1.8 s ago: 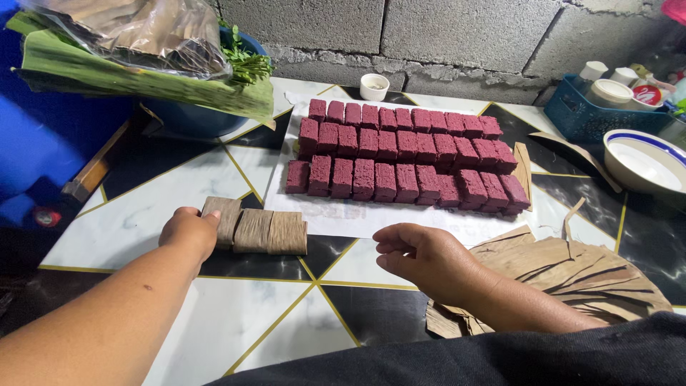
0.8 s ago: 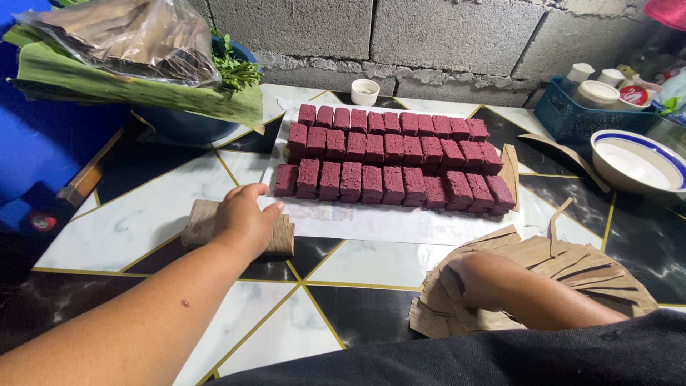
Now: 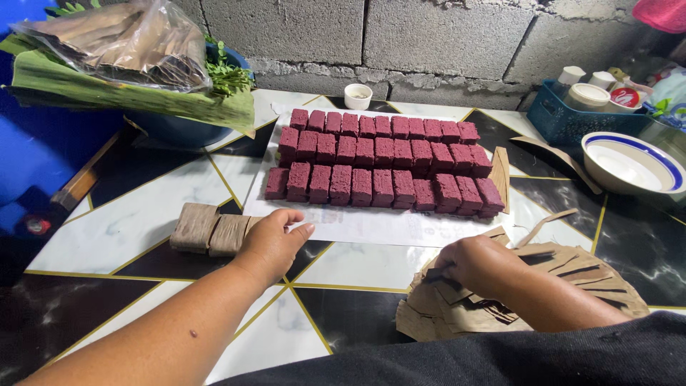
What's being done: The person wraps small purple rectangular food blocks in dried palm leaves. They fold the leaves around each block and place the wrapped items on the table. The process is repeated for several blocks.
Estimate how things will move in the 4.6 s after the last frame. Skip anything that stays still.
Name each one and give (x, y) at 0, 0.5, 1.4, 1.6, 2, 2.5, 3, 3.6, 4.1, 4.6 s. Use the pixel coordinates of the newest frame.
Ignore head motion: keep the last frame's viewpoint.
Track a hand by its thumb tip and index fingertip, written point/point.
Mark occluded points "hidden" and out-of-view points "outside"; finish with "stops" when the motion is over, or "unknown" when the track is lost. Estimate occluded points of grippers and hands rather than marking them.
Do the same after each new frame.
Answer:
dried leaf strip: hidden (461, 221) (387, 218) (371, 206) (377, 207) (369, 227) (326, 201) (335, 221) (332, 241) (384, 277)
dried leaf strip: hidden hidden hidden hidden hidden (469, 274) (469, 274) (469, 274) (470, 273) (458, 196)
left hand: (313, 226)/(301, 218) (344, 225)/(340, 223) (367, 219)/(359, 218) (360, 210)/(349, 217) (383, 215)/(365, 202) (370, 199)/(368, 203) (318, 168)/(316, 169) (330, 186)/(332, 187) (334, 205)/(338, 193) (404, 204)/(404, 216)
right hand: (448, 274)/(437, 269) (428, 201)/(422, 197) (390, 186)/(401, 183) (386, 171)/(418, 161) (388, 190)/(386, 199) (404, 197)/(405, 208) (445, 203)/(440, 214) (525, 196)/(543, 206) (468, 267)/(463, 249) (425, 190)/(419, 193)

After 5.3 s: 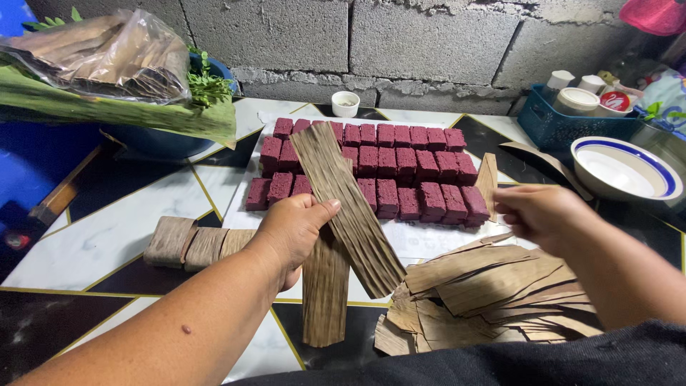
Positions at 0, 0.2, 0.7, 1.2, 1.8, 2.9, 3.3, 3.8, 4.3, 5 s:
dried leaf strip: (327, 270) (326, 273) (324, 282) (326, 283) (313, 292) (321, 297) (332, 298) (332, 299) (337, 301) (333, 290)
dried leaf strip: (346, 210) (345, 213) (341, 223) (343, 224) (335, 242) (347, 247) (363, 248) (369, 249) (378, 246) (356, 234)
dried leaf strip: (466, 266) (466, 266) (466, 266) (466, 266) (441, 271) (451, 263) stops
thin dried leaf sliver: (495, 238) (495, 238) (558, 230) (524, 239) (588, 259) stops
left hand: (336, 202)/(340, 215) (334, 207)/(338, 218) (329, 217)/(335, 223) (328, 220)/(334, 225) (325, 228)/(293, 187) (341, 231)/(341, 204) (353, 231)/(353, 205) (356, 233)/(356, 205) (361, 232)/(364, 202) (343, 224)/(343, 198)
right hand: (496, 192)/(496, 201) (550, 197)/(547, 205) (493, 234)/(490, 234) (534, 244)/(532, 235) (472, 280)/(452, 248) (396, 240)/(397, 244) (402, 243)/(393, 240) (463, 220)/(461, 223) (451, 239)/(437, 224) (457, 233)/(459, 239)

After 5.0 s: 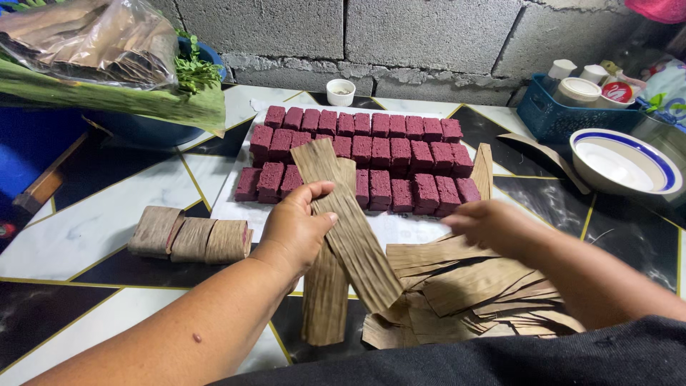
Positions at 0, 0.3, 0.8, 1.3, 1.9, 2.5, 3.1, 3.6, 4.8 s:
dried leaf strip: (326, 281) (321, 290) (320, 299) (320, 300) (341, 310) (318, 304) (298, 323) hidden hidden
dried leaf strip: (345, 225) (345, 235) (344, 242) (347, 248) (342, 186) (337, 266) hidden hidden hidden
dried leaf strip: (439, 255) (439, 255) (429, 259) (432, 248) (383, 242) (346, 231) (327, 284) (318, 310) (318, 310)
dried leaf strip: hidden hidden hidden hidden hidden (422, 243) (421, 248) (377, 224) (337, 225)
left hand: (336, 215)/(336, 189) (335, 228)/(343, 215) (331, 235)/(344, 224) (333, 239)/(345, 230) (366, 210)/(369, 228) (329, 217)/(314, 191) (316, 259)/(304, 228) (359, 199)/(360, 206) (296, 179)/(298, 185)
right hand: (451, 224)/(453, 231) (500, 232)/(508, 209) (453, 270)/(445, 240) (444, 249)/(447, 241) (394, 210)/(393, 216) (437, 225)/(437, 215) (443, 259)/(443, 239) (390, 216)/(389, 220) (449, 200)/(447, 206)

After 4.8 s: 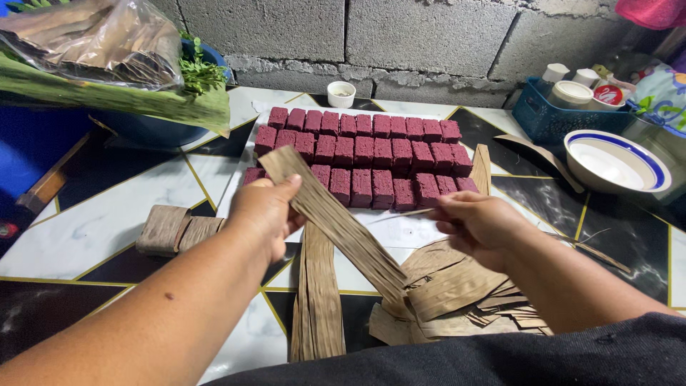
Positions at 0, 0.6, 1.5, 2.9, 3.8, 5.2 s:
dried leaf strip: (337, 223) (362, 226) (365, 200) (329, 244) (333, 295) (333, 295)
wide dried leaf strip: (431, 261) (431, 261) (431, 261) (431, 261) (419, 267) (351, 254)
left hand: (297, 177)/(298, 183) (318, 183)/(320, 189) (375, 216)/(373, 220) (333, 244)/(328, 244) (321, 257)/(306, 242) (331, 198)/(325, 204)
right hand: (448, 199)/(446, 205) (441, 207)/(428, 214) (391, 217)/(385, 225) (558, 190)/(548, 194) (452, 254)/(448, 248) (371, 244)/(370, 250)

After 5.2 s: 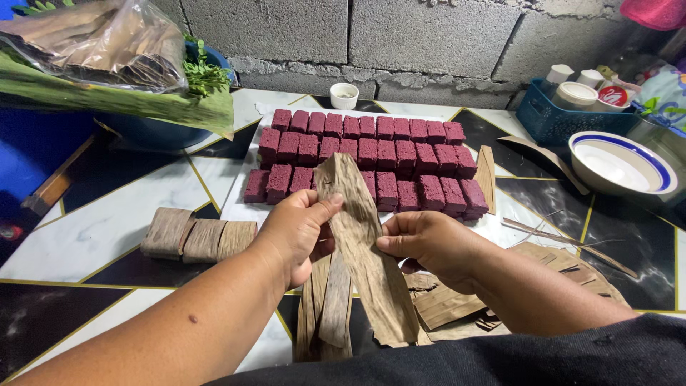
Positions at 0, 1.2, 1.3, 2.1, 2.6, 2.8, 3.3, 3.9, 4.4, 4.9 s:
wide dried leaf strip: (364, 247) (365, 237) (364, 247) (379, 240) (407, 247) (402, 184) (390, 199) (367, 224) (373, 230) (365, 201)
left hand: (340, 196)/(334, 201) (372, 222)/(375, 223) (374, 228)/(377, 228) (368, 210)/(374, 215) (349, 202)/(357, 201) (361, 201)/(339, 195) (386, 225)/(388, 224) (377, 217)/(379, 224) (382, 232)/(386, 233) (379, 231)/(380, 230)
right hand: (379, 241)/(378, 247) (377, 213)/(372, 204) (378, 219)/(374, 210) (525, 194)/(528, 185) (408, 234)/(394, 205) (402, 215)/(395, 204) (406, 195)/(413, 195) (393, 214)/(385, 221) (386, 222)/(384, 229) (448, 208)/(445, 213)

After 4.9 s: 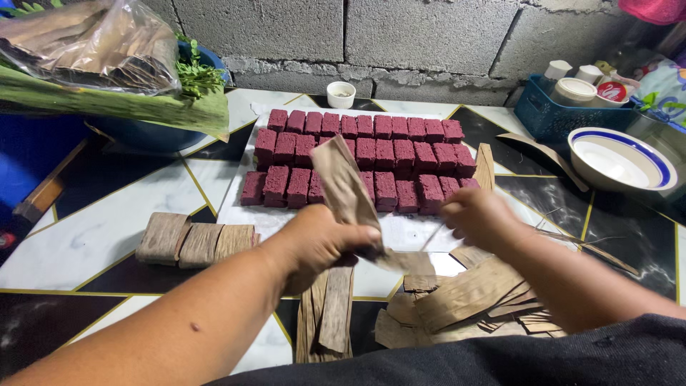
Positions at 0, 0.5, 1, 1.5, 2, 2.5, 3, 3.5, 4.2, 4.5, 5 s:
wide dried leaf strip: (356, 209) (331, 221) (370, 243) (358, 246) (369, 227) (379, 218) (334, 223) (322, 213) (250, 248) (256, 250) (262, 242)
left hand: (373, 236)/(374, 234) (350, 212)/(346, 219) (361, 255)/(364, 247) (368, 229)/(367, 224) (343, 247)/(356, 232) (349, 227)/(347, 215) (318, 190)/(357, 232) (314, 201)/(325, 201) (230, 218)/(246, 214) (236, 220)/(251, 216) (244, 213)/(259, 210)
right hand: (443, 209)/(440, 214) (496, 179)/(512, 168) (382, 205)/(379, 207) (366, 212)/(368, 213) (397, 181)/(394, 183) (426, 160)/(430, 168) (362, 228)/(366, 214) (339, 285)/(329, 271) (291, 189)/(302, 157) (293, 201)/(299, 158) (289, 206)/(294, 161)

